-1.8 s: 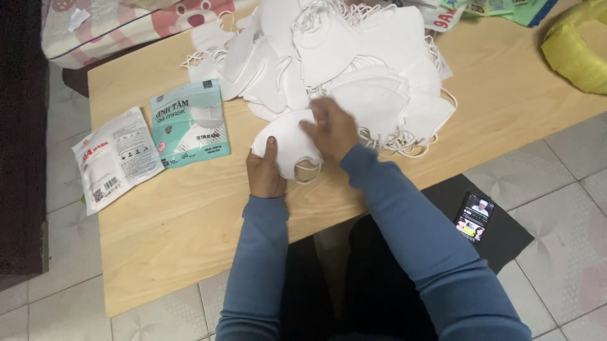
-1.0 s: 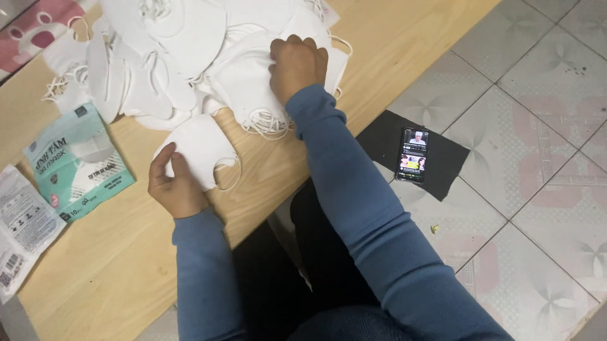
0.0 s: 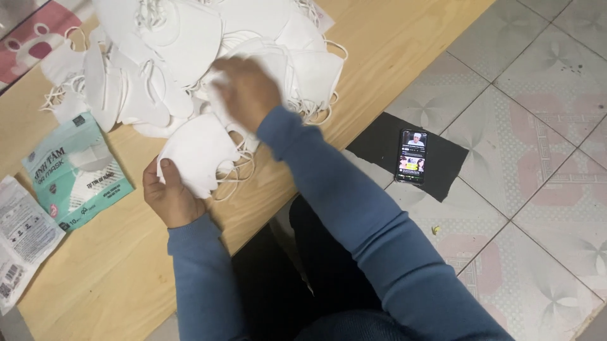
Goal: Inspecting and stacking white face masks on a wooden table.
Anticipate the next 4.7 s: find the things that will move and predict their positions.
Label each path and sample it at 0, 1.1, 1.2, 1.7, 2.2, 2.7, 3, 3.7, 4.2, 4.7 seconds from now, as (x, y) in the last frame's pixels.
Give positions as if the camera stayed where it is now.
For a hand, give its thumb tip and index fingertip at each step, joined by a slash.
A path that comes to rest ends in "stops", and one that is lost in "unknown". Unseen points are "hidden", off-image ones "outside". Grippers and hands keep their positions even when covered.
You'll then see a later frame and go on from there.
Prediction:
stack of white face masks: (199, 154) (205, 154) (203, 154) (205, 153) (200, 154) (207, 169) (195, 156) (202, 176) (209, 157) (208, 158)
white face mask: hidden (243, 86) (239, 87) (238, 90) (205, 79) (206, 159) (195, 152) hidden hidden hidden
white face mask: hidden hidden hidden hidden hidden hidden (244, 110) (202, 161) (208, 154) hidden
left hand: (165, 164)/(163, 158) (172, 165)/(168, 154) (171, 166)/(167, 154) (173, 164)/(168, 152) (167, 165)/(164, 154) (179, 156)/(174, 152) (164, 159)/(143, 151) (130, 172)/(169, 157) (175, 163)/(173, 158) (175, 165)/(173, 154)
right hand: (218, 82)/(214, 63) (254, 88)/(267, 67) (254, 93)/(265, 76) (255, 97)/(260, 72) (224, 65)/(224, 57) (198, 142)/(198, 128) (255, 109)/(260, 79) (209, 142)/(205, 136) (270, 87)/(267, 57) (271, 62)/(268, 57)

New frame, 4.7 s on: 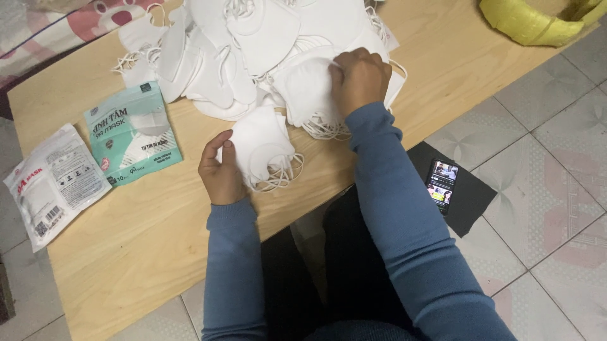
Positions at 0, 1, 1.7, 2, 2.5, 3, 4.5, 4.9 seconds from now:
stack of white face masks: (260, 145) (259, 144) (255, 150) (253, 147) (255, 143) (245, 151) (259, 144) (259, 145)
white face mask: (309, 89) (259, 140) hidden hidden hidden hidden hidden hidden
white face mask: hidden (308, 84) (251, 132) (253, 143) hidden hidden hidden hidden
white face mask: hidden hidden hidden hidden (306, 84) (246, 124) (259, 140) hidden
white face mask: hidden hidden hidden hidden hidden hidden (305, 86) (332, 51)
left hand: (229, 145)/(230, 135) (235, 145)/(217, 127) (207, 141)/(225, 139) (220, 140)/(221, 138) (225, 142)/(223, 135) (195, 144)/(220, 134) (233, 147)/(234, 137) (232, 148)/(233, 138)
right hand: (337, 68)/(335, 63) (329, 88)/(338, 61) (271, 105)/(274, 102) (281, 96)/(283, 87) (332, 74)/(337, 56) (263, 98)/(264, 91) (330, 58)/(327, 52) (377, 32)/(381, 24)

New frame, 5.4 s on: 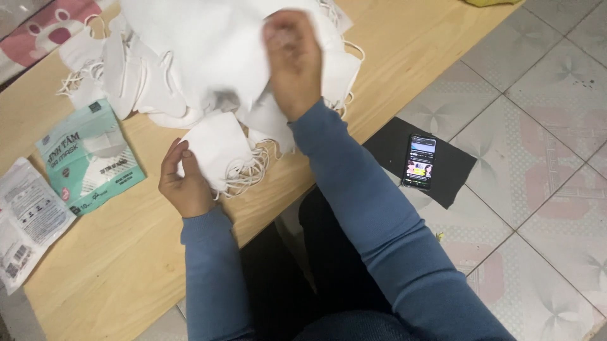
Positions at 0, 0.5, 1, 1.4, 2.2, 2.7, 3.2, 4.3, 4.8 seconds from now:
stack of white face masks: (218, 149) (223, 156) (217, 148) (214, 145) (216, 146) (214, 159) (213, 145) (219, 164) (216, 141)
white face mask: (232, 59) (220, 147) (217, 144) hidden hidden hidden hidden hidden hidden
white face mask: hidden hidden hidden hidden (287, 77) (207, 118) (209, 125) hidden hidden
white face mask: hidden hidden hidden hidden hidden (284, 83) (275, 89) (218, 154) (214, 133)
left hand: (189, 155)/(188, 146) (187, 148)/(186, 142) (182, 154)/(180, 147) (178, 153)/(176, 147) (184, 159)/(161, 139) (173, 156)/(186, 148) (188, 156)/(170, 139) (191, 152)/(195, 153) (187, 152)/(183, 150)
right hand: (266, 35)/(270, 22) (225, 112)/(220, 107) (283, 99)/(278, 85) (277, 104)/(250, 86) (304, 30)/(301, 20) (243, 92)/(230, 76) (294, 61)/(296, 37) (203, 142)/(197, 135) (296, 85)/(299, 50)

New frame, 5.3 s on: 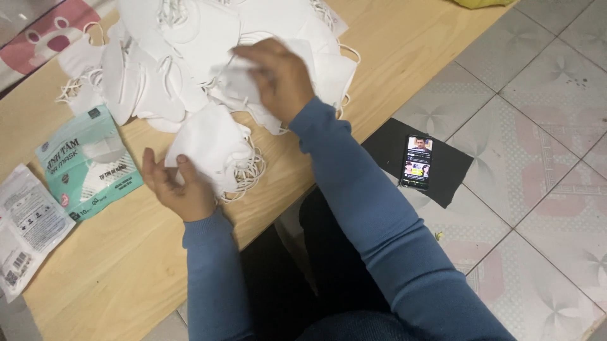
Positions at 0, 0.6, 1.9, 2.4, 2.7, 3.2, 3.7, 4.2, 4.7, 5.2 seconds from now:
stack of white face masks: (211, 147) (208, 164) (211, 148) (213, 149) (212, 151) (195, 155) (213, 152) (215, 155) (212, 154) (217, 154)
white face mask: hidden hidden (265, 78) (272, 75) (242, 62) (187, 149) (210, 149) hidden hidden hidden
white face mask: hidden hidden hidden hidden hidden (259, 77) (261, 78) (242, 75) (207, 149) hidden
left hand: (182, 159)/(173, 156) (180, 159)/(187, 151) (190, 163)/(182, 146) (189, 163)/(185, 147) (188, 161)/(186, 150) (161, 160)/(170, 155) (190, 160)/(146, 146) (176, 158)/(184, 148) (177, 158)/(175, 151) (190, 163)/(177, 146)
right hand: (256, 71)/(235, 51) (218, 146)/(166, 112) (286, 85)/(298, 35) (288, 80)/(305, 32) (262, 53)/(271, 24) (203, 139)/(204, 135) (285, 88)/(287, 59) (255, 81)/(256, 73) (228, 111)/(231, 105) (290, 71)/(292, 35)

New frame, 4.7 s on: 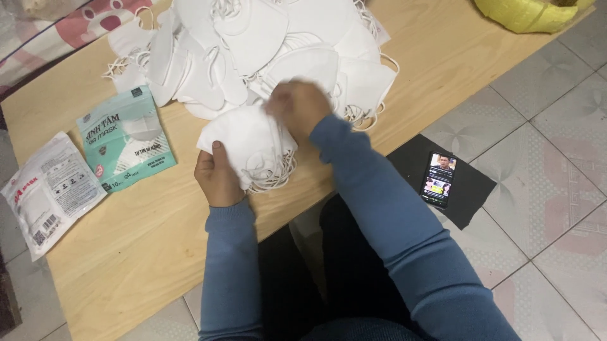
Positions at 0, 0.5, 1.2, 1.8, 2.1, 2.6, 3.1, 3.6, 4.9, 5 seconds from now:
white face mask: hidden (300, 81) (239, 133) (245, 139) hidden hidden hidden hidden hidden hidden
white face mask: hidden hidden hidden (298, 83) (293, 68) (244, 134) (248, 135) hidden hidden hidden
white face mask: hidden hidden hidden hidden hidden hidden (309, 95) (248, 125) hidden hidden
left hand: (214, 144)/(213, 137) (227, 149)/(218, 131) (211, 140)/(224, 146) (229, 152)/(191, 129) (228, 149)/(227, 138) (216, 144)/(221, 139) (225, 146)/(225, 139) (210, 142)/(224, 134) (212, 145)/(223, 142) (220, 140)/(211, 128)
right hand: (270, 104)/(272, 99) (331, 73)/(338, 38) (263, 116)/(263, 110) (325, 79)/(332, 42) (316, 55)/(318, 49) (261, 114)/(266, 99) (336, 77)/(337, 72) (274, 96)/(276, 91) (268, 97)/(267, 83) (258, 104)/(259, 95)

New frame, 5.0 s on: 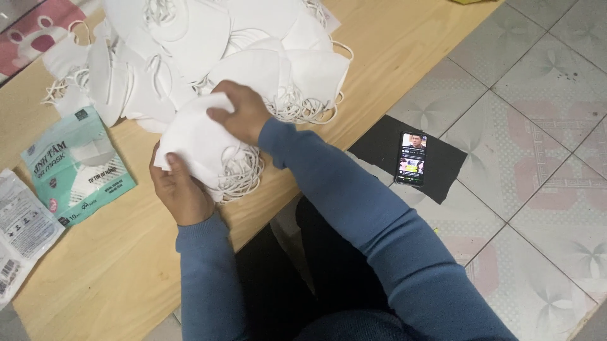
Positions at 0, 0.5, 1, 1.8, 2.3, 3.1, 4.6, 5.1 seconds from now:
stack of white face masks: (207, 152) (214, 143) (215, 143) (219, 153) stops
white face mask: (199, 137) (212, 138) hidden hidden hidden hidden hidden hidden
white face mask: (247, 74) (244, 80) (242, 61) (212, 148) hidden hidden hidden hidden
white face mask: hidden hidden hidden (257, 82) (243, 62) (213, 150) hidden hidden
white face mask: hidden hidden hidden hidden hidden (257, 85) (213, 146) hidden
white face mask: hidden hidden hidden hidden hidden hidden (260, 88) (252, 67)
left hand: (171, 153)/(161, 141) (193, 159)/(182, 144) (193, 159)/(186, 146) (192, 159)/(184, 151) (193, 162)/(189, 154) (187, 159)/(192, 156) stops
right hand: (209, 109)/(210, 99) (264, 83)/(269, 55) (273, 68)/(268, 61) (273, 78)/(273, 53) (266, 45)/(263, 37) (262, 74)/(269, 39) (271, 89)/(279, 57) (272, 43)/(275, 38)

